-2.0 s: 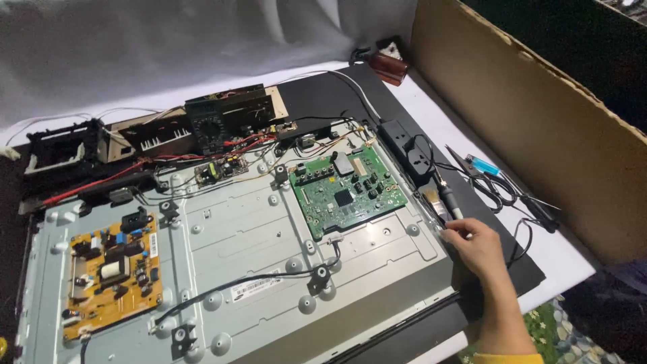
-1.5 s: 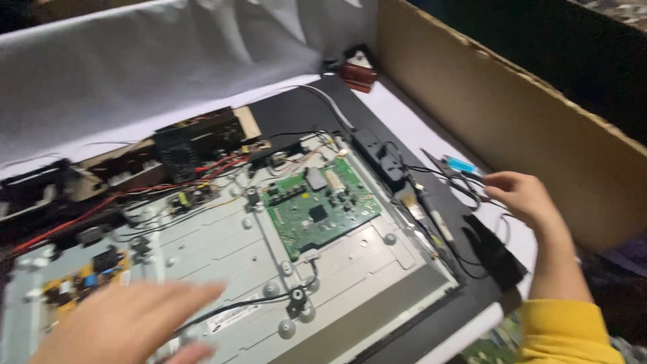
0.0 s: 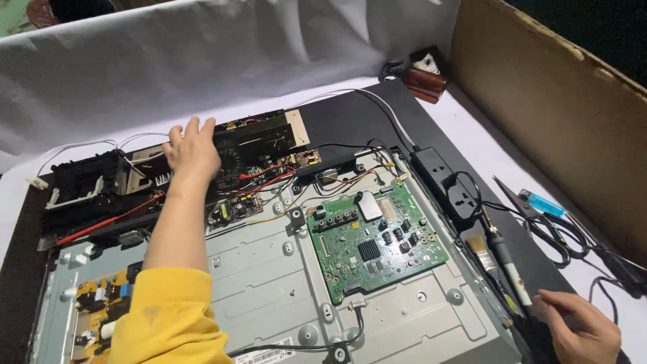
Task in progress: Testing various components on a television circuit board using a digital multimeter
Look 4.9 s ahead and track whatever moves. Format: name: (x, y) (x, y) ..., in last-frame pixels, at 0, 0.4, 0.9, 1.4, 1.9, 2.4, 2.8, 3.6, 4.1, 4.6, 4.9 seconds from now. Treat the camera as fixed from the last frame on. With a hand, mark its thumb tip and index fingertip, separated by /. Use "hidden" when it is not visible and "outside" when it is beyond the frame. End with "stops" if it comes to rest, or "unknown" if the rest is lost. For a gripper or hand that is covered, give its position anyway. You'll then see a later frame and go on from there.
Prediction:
red test probe with lead: (83, 233) (83, 233) (83, 233) (83, 233) (83, 233) (83, 233) (83, 233) (83, 233) (75, 232) (151, 213) (174, 206)
left hand: (200, 158)/(214, 123) (212, 162)/(209, 139) (284, 154)/(273, 160) (284, 154)/(272, 181) (284, 150)/(283, 165) (281, 181)/(272, 188) (262, 162)/(259, 166) (227, 190)/(243, 187) (230, 144)/(234, 141) (268, 132)/(276, 134) (262, 142)/(261, 116)
right hand: (544, 297)/(540, 294) (540, 296)/(538, 295) (554, 294)/(552, 292) (518, 272)/(512, 260) (492, 274)/(480, 259) (481, 270)/(471, 259) (481, 274)/(468, 258) (476, 282)/(462, 264) (453, 278)/(439, 264) (257, 218)/(255, 195) (235, 184)/(239, 172)

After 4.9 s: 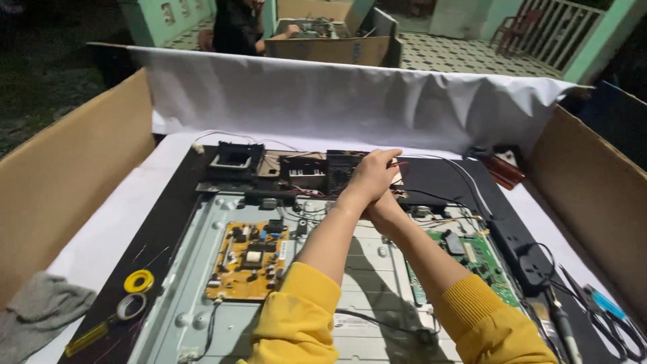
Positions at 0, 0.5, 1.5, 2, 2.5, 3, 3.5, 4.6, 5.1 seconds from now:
red test probe with lead: (308, 192) (365, 174) (397, 210) (498, 226) (478, 226) (474, 228) (480, 225) (475, 227) (473, 229)
black test probe with lead: hidden (349, 183) (402, 202) (480, 249) (465, 247) stops
left hand: (396, 168)/(401, 151) (334, 189)/(347, 168) (424, 191)/(435, 156) (345, 174)/(341, 159) (347, 175)/(341, 176) (343, 173)/(337, 175) (350, 183)/(346, 148) (347, 177)/(339, 174) (342, 178)/(342, 177)
right hand: (350, 194)/(353, 186) (370, 162)/(366, 161) (418, 164)/(416, 179) (495, 202)/(482, 211) (479, 208)/(465, 215) (476, 211)/(459, 216) (480, 211)/(463, 216) (472, 217)/(457, 223) (472, 219)/(457, 225)

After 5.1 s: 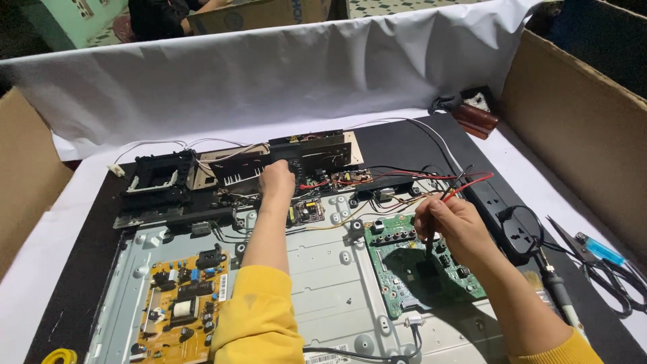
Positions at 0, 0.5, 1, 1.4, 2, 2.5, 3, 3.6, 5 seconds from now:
left hand: (287, 175)/(287, 173) (290, 175)/(290, 175) (292, 178)/(293, 142) (280, 170)/(286, 146) (288, 174)/(284, 168) stops
right hand: (432, 201)/(417, 211) (429, 204)/(413, 212) (429, 204)/(415, 213) (427, 205)/(412, 214) (426, 205)/(412, 213) (426, 206)/(412, 214) (426, 207)/(411, 216) (423, 209)/(409, 217) (421, 211)/(407, 217)

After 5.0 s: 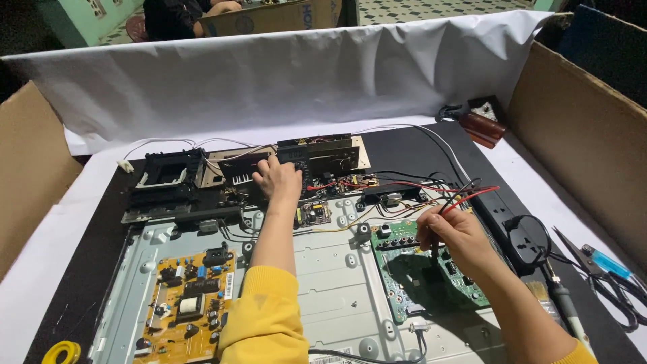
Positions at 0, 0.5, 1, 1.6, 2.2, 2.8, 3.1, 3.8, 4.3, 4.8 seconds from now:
black test probe with lead: (435, 246) (435, 248) (435, 247) (435, 247) (435, 248) (435, 248) (435, 248) (436, 246) (431, 231) (435, 227)
left hand: (299, 172)/(291, 173) (298, 173)/(292, 172) (299, 174)/(294, 174) (298, 180)/(294, 178) (298, 178)/(295, 174) (297, 178)/(294, 173) (297, 178)/(295, 174) (300, 177)/(293, 173) (295, 182)/(290, 146) (293, 183)/(290, 147)
right hand: (430, 216)/(416, 221) (428, 217)/(415, 222) (428, 218)/(415, 221) (427, 218)/(414, 223) (427, 219)/(413, 223) (427, 219)/(413, 223) (427, 218)/(413, 223) (434, 211)/(416, 220) (445, 201)/(422, 210) (465, 189)/(442, 203)

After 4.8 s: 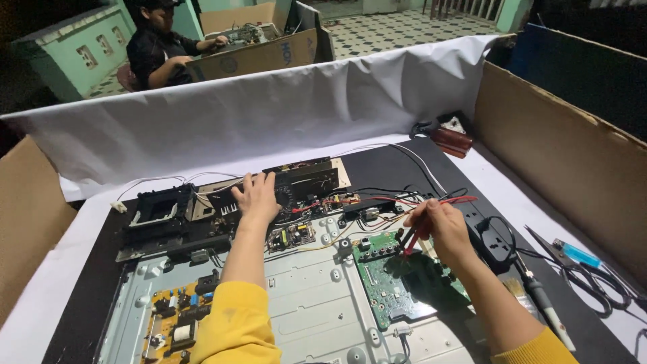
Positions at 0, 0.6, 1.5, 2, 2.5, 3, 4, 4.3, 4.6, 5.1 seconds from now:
red test probe with lead: (417, 233) (454, 235) (458, 195) (462, 210) (464, 203) (464, 210) (454, 209) stops
black test probe with lead: (407, 236) (436, 240) (436, 217) (449, 218) (428, 211) (410, 209) (407, 214) (409, 215) (415, 215) (407, 215)
left hand: (278, 207)/(273, 174) (429, 233)/(445, 217) (439, 226)/(445, 202) (451, 235)/(452, 212) (419, 228)/(422, 221) (420, 212)/(424, 205) (424, 222)/(424, 216) (423, 223)/(423, 215) (426, 224)/(426, 214) (425, 221)/(419, 215)
right hand: (430, 199)/(412, 213) (464, 197)/(454, 197) (437, 213)/(442, 201) (454, 219)/(451, 211) (482, 187)/(482, 191) (452, 209)/(461, 203) (434, 217)/(438, 216) (446, 206)/(441, 212) (445, 206)/(439, 211) (438, 221)/(440, 215)

